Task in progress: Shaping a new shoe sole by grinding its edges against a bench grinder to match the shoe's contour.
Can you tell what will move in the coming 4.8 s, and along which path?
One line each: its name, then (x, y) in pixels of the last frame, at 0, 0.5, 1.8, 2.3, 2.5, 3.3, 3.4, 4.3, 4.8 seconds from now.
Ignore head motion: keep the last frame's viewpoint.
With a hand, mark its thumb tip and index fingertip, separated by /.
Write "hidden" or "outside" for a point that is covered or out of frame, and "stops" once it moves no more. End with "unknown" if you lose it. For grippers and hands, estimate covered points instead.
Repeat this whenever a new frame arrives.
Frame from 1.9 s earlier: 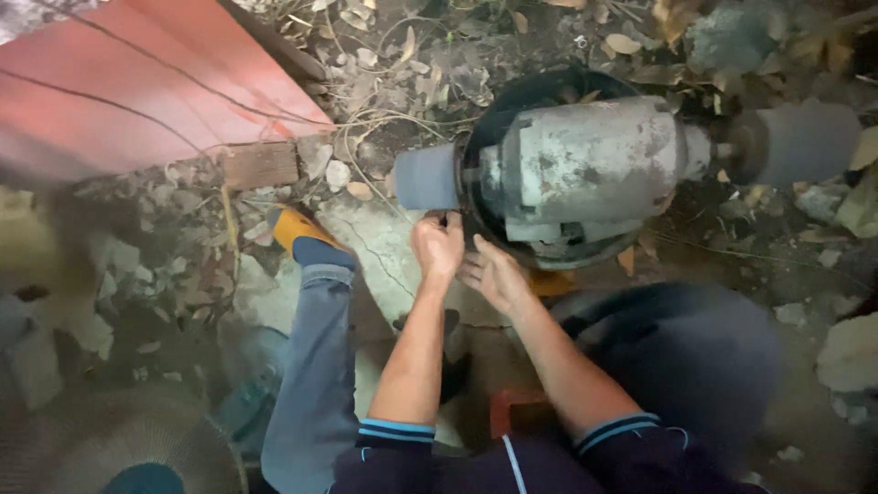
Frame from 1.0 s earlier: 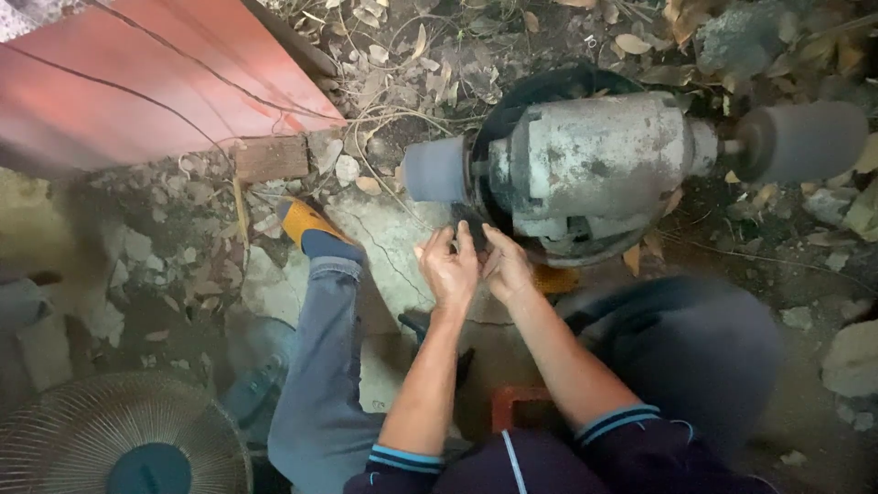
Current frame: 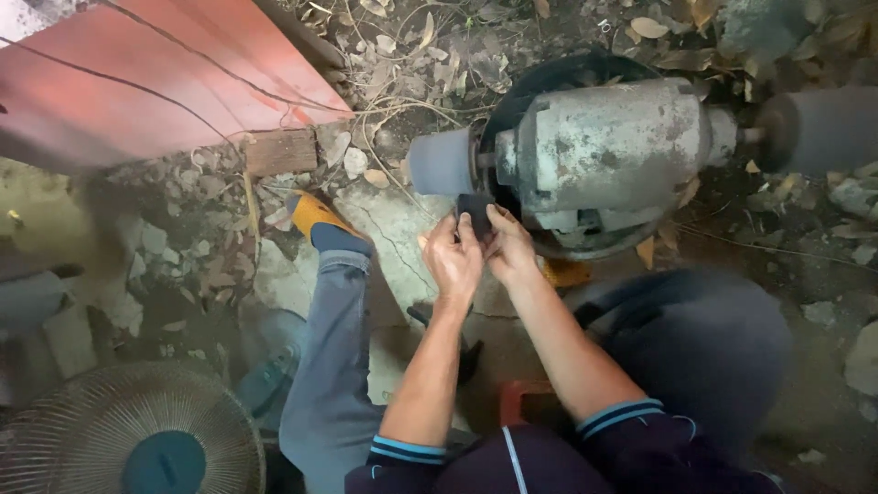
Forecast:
black rubber half sole: (473, 214) (461, 220) (465, 216) (453, 226) (459, 223) (463, 219) (462, 219) (474, 225) (478, 220)
left hand: (462, 217)/(466, 238) (456, 234)/(464, 240) (458, 226)/(464, 238) (449, 248)/(457, 252) (454, 235)/(458, 244) (460, 230)/(466, 238) (459, 234)/(465, 236) (464, 211)/(464, 228) (469, 205)/(472, 222)
right hand: (489, 201)/(487, 205) (474, 200)/(475, 200) (476, 204)/(477, 204) (456, 207)/(463, 204) (469, 209)/(474, 213) (474, 206)/(475, 207) (471, 207)/(472, 207) (477, 207)/(479, 199) (484, 210)/(482, 205)

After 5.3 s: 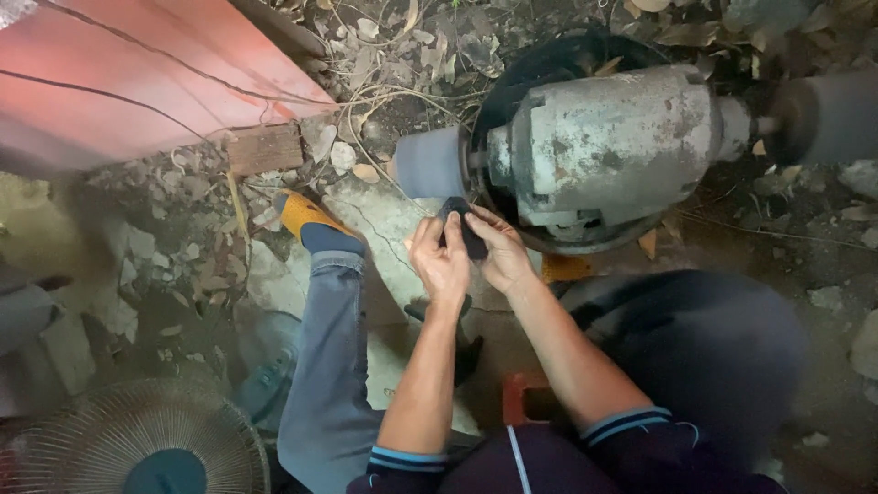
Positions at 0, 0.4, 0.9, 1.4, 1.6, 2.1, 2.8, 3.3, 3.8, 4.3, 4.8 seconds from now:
black rubber half sole: (464, 225) (476, 222) (470, 225) (467, 222) (477, 226) (478, 229) (460, 224) (450, 235) (464, 219) (442, 230) (458, 236)
left hand: (452, 217)/(458, 234) (461, 204)/(464, 218) (457, 213)/(463, 225) (456, 210)/(459, 227) (462, 202)/(465, 214) (461, 205)/(463, 216) (454, 219)/(459, 232) (444, 237)/(439, 244) (456, 213)/(460, 227) (438, 239)/(444, 251) (451, 231)/(453, 245)
right hand: (472, 217)/(470, 208) (479, 207)/(476, 202) (472, 214)/(471, 205) (469, 214)/(469, 212) (473, 209)/(473, 209) (474, 213)/(475, 211) (470, 221)/(469, 213) (460, 222)/(463, 217) (480, 205)/(482, 212) (454, 206)/(457, 208) (457, 213)/(455, 206)

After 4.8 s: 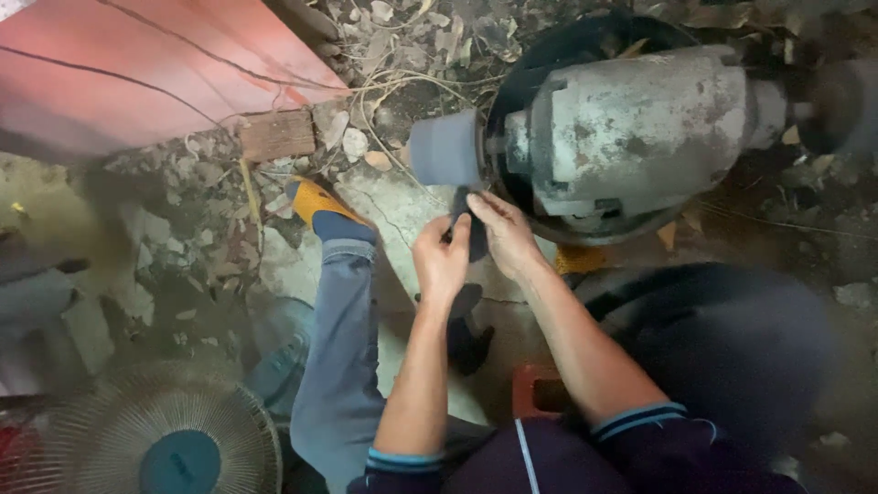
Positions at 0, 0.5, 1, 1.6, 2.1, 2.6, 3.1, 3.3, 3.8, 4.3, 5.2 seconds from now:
black rubber half sole: (469, 224) (474, 207) (470, 207) (458, 211) (422, 230) (422, 228) (411, 258) (406, 312) (385, 377) (471, 299) (543, 279)
black rubber half sole: (466, 296) (466, 296) (466, 296) (466, 296) (466, 296) (466, 296) (409, 280) (385, 309) (365, 367) (376, 312) (439, 290)
black high-heeled shoe: (462, 340) (462, 340) (462, 340) (462, 340) (462, 340) (456, 322) (426, 335) (415, 404) outside (397, 406) (424, 349)
left hand: (462, 218)/(463, 234) (471, 211)/(476, 226) (468, 215)/(471, 234) (455, 223)/(460, 251) (391, 295)/(383, 293) (467, 319)/(435, 317) (426, 320)/(402, 300) (417, 398)/(390, 339) outside/(365, 424) (384, 359)/(377, 331) (432, 302)/(397, 290)
right hand: (469, 201)/(467, 193) (484, 235)/(486, 233) (487, 220)/(489, 222) (470, 194)/(474, 198) (431, 214)/(441, 206) (419, 255)/(427, 230) (413, 295)/(416, 266) (409, 351)/(415, 322) (392, 443)/(407, 414) (478, 313)/(473, 302) (509, 254)/(522, 266)

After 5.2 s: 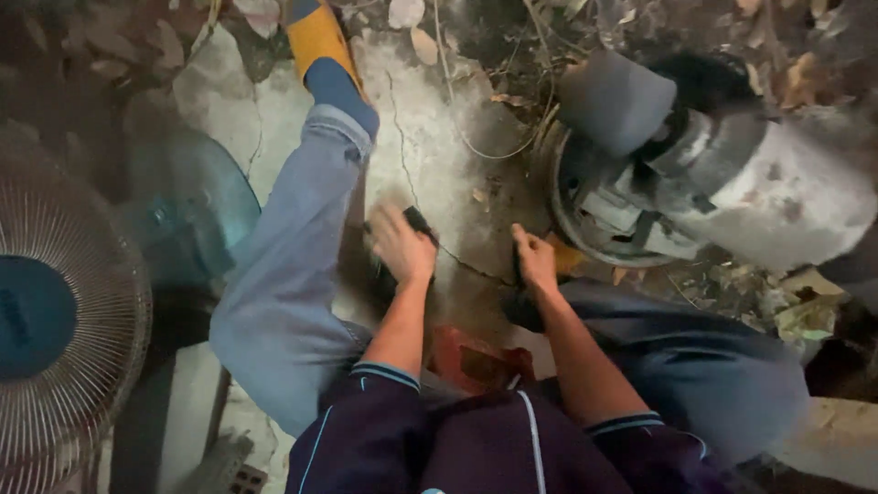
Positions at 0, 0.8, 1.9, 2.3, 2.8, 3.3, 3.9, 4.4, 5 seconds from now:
black rubber half sole: (519, 261) (486, 245) (485, 240) (486, 239) (493, 250) stops
black rubber half sole: (417, 224) (422, 241) (421, 246) (422, 242) (478, 216) (538, 209) (553, 166) (554, 166) (562, 162)
black high-heeled shoe: (391, 279) (415, 272) stops
left hand: (417, 234)/(386, 203) (421, 237)/(410, 219) (420, 242)/(417, 220) (417, 233)/(410, 217) (461, 212)/(455, 202) (521, 220)/(523, 216) (580, 156)/(565, 174) (587, 157)/(578, 176) (585, 153)/(574, 172)
right hand: (514, 226)/(511, 241) (496, 247)/(513, 246) (490, 248)/(495, 247) (491, 248)/(495, 246) (511, 205)/(507, 194) (587, 196)/(578, 183) (563, 169)/(558, 179) (560, 171)/(548, 180) (564, 165)/(552, 171)

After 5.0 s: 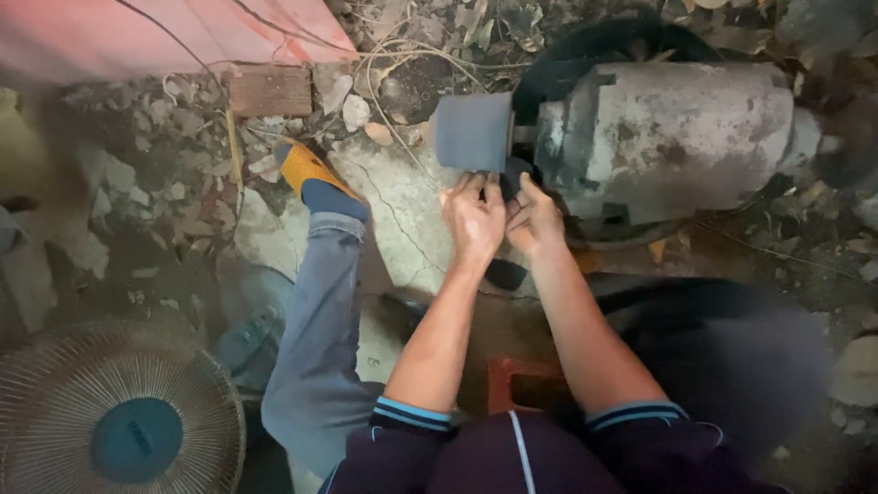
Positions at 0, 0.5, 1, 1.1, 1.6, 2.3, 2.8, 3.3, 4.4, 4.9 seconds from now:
black rubber half sole: (509, 180) (492, 192) (470, 213) (465, 217) (486, 213) (495, 194) (491, 193) (483, 194) (484, 196) (467, 207)
left hand: (492, 176)/(494, 194) (484, 195)/(489, 211) (461, 231)/(467, 235) (459, 239)/(460, 243) (481, 187)/(479, 200) (486, 190)/(488, 210) (481, 198)/(482, 224) (474, 205)/(480, 221) (475, 203)/(484, 210) (459, 230)/(461, 225)
right hand: (524, 177)/(516, 187) (512, 174)/(508, 182) (481, 181)/(486, 186) (479, 189)/(481, 188) (494, 197)/(486, 194) (500, 206)/(500, 207) (505, 185)/(508, 186) (501, 178)/(503, 181) (498, 177)/(499, 177) (474, 185)/(485, 179)

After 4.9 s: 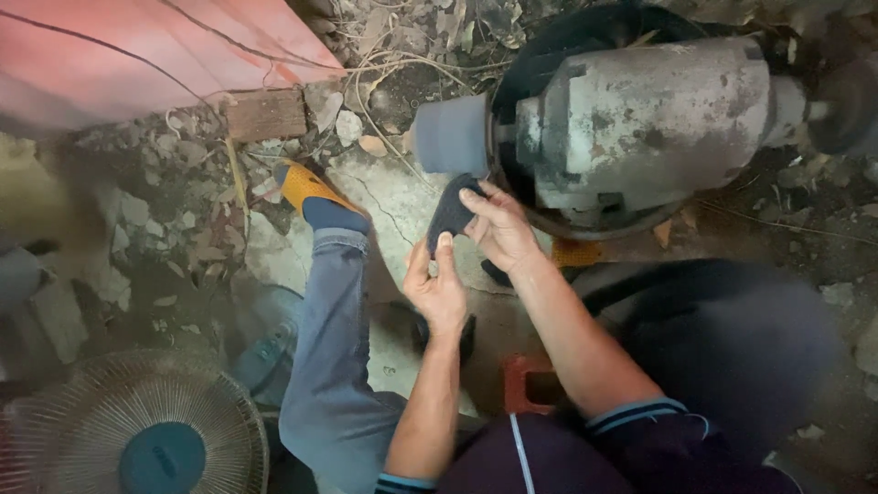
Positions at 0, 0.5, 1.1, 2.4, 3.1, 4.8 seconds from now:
black rubber half sole: (453, 213) (475, 197) (455, 218) (447, 229) (474, 202) (276, 360)
left hand: (446, 236)/(447, 231) (468, 208)/(477, 220) (464, 245)/(458, 238) (444, 234)/(444, 227) (471, 198)/(473, 220) (271, 372)/(264, 366)
right hand: (458, 190)/(469, 183) (490, 174)/(489, 183) (453, 197)/(459, 187) (445, 211)/(446, 199) (490, 211)/(490, 205) (631, 187)/(601, 192)

